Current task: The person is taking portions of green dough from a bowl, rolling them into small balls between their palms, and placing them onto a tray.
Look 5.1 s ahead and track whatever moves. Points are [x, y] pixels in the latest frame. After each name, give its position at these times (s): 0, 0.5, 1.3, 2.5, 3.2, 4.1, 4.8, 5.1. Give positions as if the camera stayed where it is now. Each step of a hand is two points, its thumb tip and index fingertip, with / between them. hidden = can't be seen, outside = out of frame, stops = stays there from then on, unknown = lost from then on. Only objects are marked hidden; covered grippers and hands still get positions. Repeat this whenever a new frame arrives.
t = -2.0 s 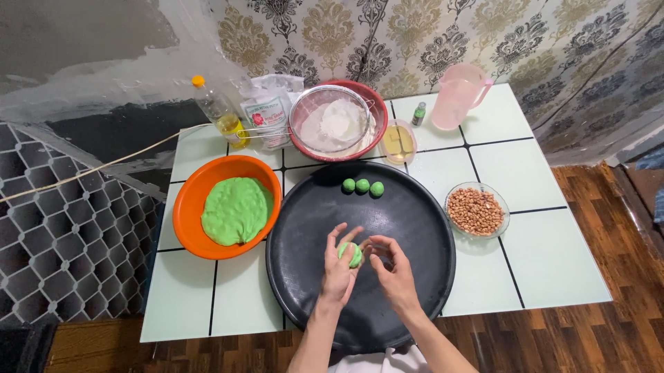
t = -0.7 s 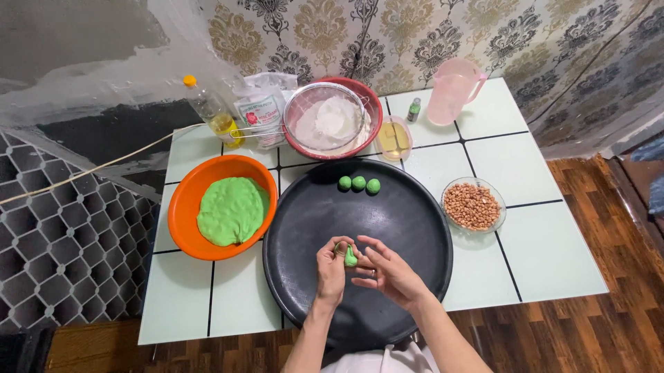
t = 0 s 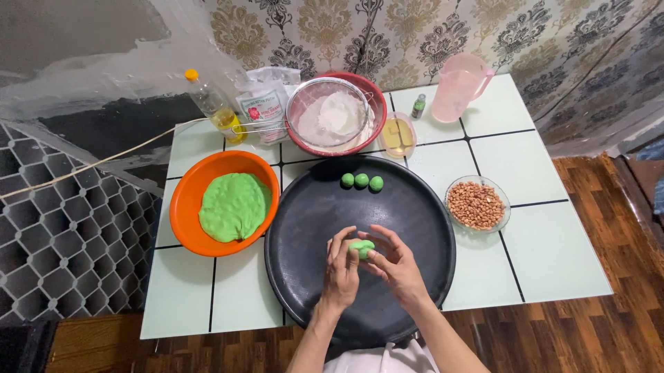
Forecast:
small piece of green dough: [362, 248] [364, 240] [370, 241] [365, 256] [362, 256] [361, 249] [343, 251] [363, 270]
left hand: [353, 251]/[364, 244] [383, 277]/[367, 248] [364, 271]/[349, 264] [347, 264]/[330, 258] [357, 273]/[360, 256] [374, 249]/[366, 223] [327, 231]/[340, 222] [358, 259]/[354, 219]
right hand: [369, 252]/[369, 228] [365, 244]/[373, 221] [366, 259]/[368, 229] [370, 266]/[364, 247] [360, 271]/[370, 245] [366, 251]/[381, 224] [378, 239]/[376, 225] [371, 228]/[371, 205]

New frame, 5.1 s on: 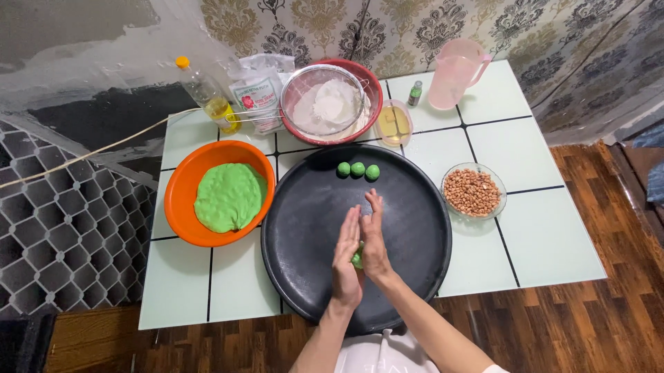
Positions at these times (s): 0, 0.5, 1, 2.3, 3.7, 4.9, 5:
small piece of green dough: [358, 258] [347, 251] [360, 246] [359, 238] [356, 245] stops
left hand: [352, 248]/[348, 208] [321, 231]/[322, 201] [362, 239]/[367, 226] [357, 227]/[369, 230] [352, 236]/[362, 244] [348, 233]/[362, 240] [347, 233]/[360, 239]
right hand: [366, 217]/[365, 194] [367, 233]/[369, 200] [397, 193]/[395, 185] [354, 236]/[364, 215] [366, 264]/[354, 255] [359, 250]/[364, 228] [359, 249]/[366, 229]

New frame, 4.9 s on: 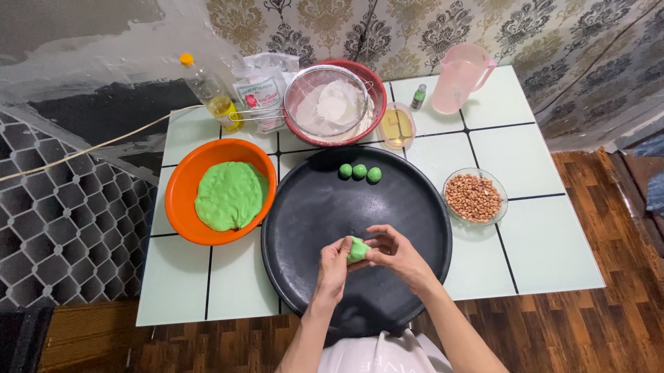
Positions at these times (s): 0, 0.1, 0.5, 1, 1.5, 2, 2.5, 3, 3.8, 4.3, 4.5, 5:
small piece of green dough: [357, 250] [358, 247] [355, 244] [359, 236] [349, 231] [358, 239] [355, 241] [345, 239] [354, 232] [345, 234] [335, 230] [351, 235]
left hand: [350, 235]/[364, 242] [349, 234]/[362, 241] [352, 238]/[360, 238] [351, 232]/[355, 225] [345, 232]/[355, 223] [353, 232]/[364, 226] [350, 238]/[357, 225] [349, 241]/[347, 225] [360, 243]/[351, 220] [344, 228]/[348, 220] [333, 225]/[342, 217] [347, 231]/[354, 219]
right hand: [361, 253]/[367, 230] [361, 252]/[369, 231] [366, 244]/[373, 230] [368, 233]/[383, 216] [364, 261]/[365, 227] [363, 243]/[373, 218] [361, 240]/[367, 222] [357, 242]/[360, 223] [359, 232]/[370, 217] [363, 270]/[347, 251] [369, 270]/[357, 254] [373, 241]/[369, 231]

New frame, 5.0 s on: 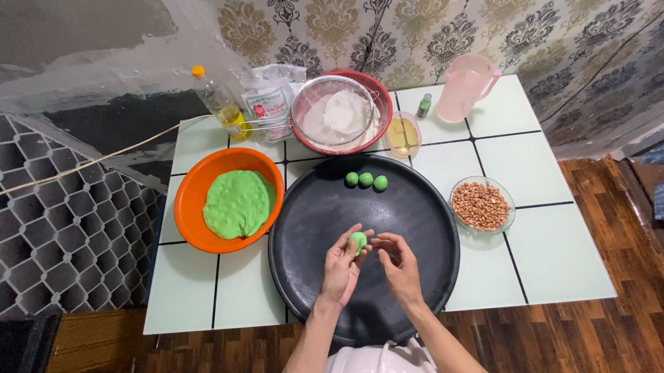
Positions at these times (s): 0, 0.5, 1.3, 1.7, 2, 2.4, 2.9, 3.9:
small piece of green dough: [358, 242] [362, 241] [350, 244] [366, 236] [356, 260] [364, 270] [357, 267] [366, 263]
left hand: [355, 239]/[361, 226] [336, 236]/[362, 226] [343, 231]/[369, 246] [314, 236]/[354, 218] [338, 222]/[353, 200] [331, 239]/[340, 201] [317, 238]/[330, 192] [313, 240]/[342, 189]
right hand: [380, 249]/[376, 239] [380, 242]/[377, 233] [377, 243]/[373, 230] [369, 236]/[377, 215] [362, 270]/[364, 236] [370, 256]/[371, 216] [366, 288]/[363, 227] [386, 259]/[386, 204]

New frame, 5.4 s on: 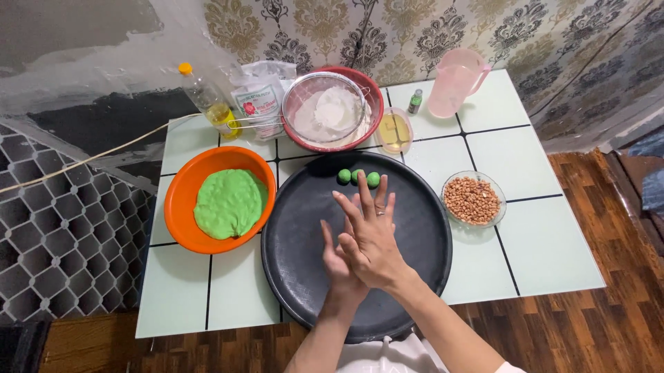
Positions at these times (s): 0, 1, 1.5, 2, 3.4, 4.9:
small piece of green dough: hidden [357, 267] [347, 271] [346, 262] hidden [359, 234]
left hand: [313, 219]/[354, 194] [308, 223]/[363, 194] [288, 223]/[357, 192] [291, 221]/[346, 190] [300, 216]/[358, 183] [294, 202]/[342, 182]
right hand: [337, 235]/[334, 191] [345, 217]/[358, 177] [330, 218]/[344, 175] [331, 208]/[342, 177] [338, 222]/[338, 181] [362, 234]/[369, 208]

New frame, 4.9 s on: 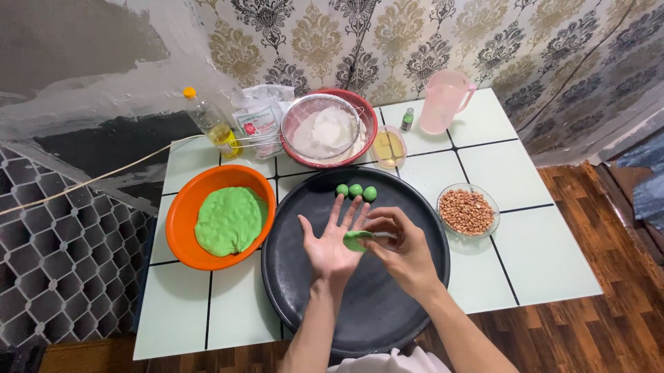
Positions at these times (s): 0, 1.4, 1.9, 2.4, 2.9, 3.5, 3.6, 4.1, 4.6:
small piece of green dough: [358, 241] [348, 268] [359, 279] [351, 278] [342, 266] [361, 253] [358, 253] [356, 251] [359, 257]
left hand: [295, 214]/[340, 195] [293, 233]/[335, 198] [306, 239]/[352, 202] [299, 235]/[349, 201] [284, 233]/[332, 201] [362, 247]/[362, 232] [364, 251]/[359, 233] [356, 245]/[349, 235] [374, 261]/[364, 244]
right hand: [361, 242]/[367, 216] [347, 274]/[388, 222] [360, 227]/[373, 195] [363, 212]/[361, 193] [340, 268]/[335, 239] [364, 245]/[373, 223] [358, 259]/[369, 226] [357, 253]/[364, 223] [361, 263]/[360, 230]

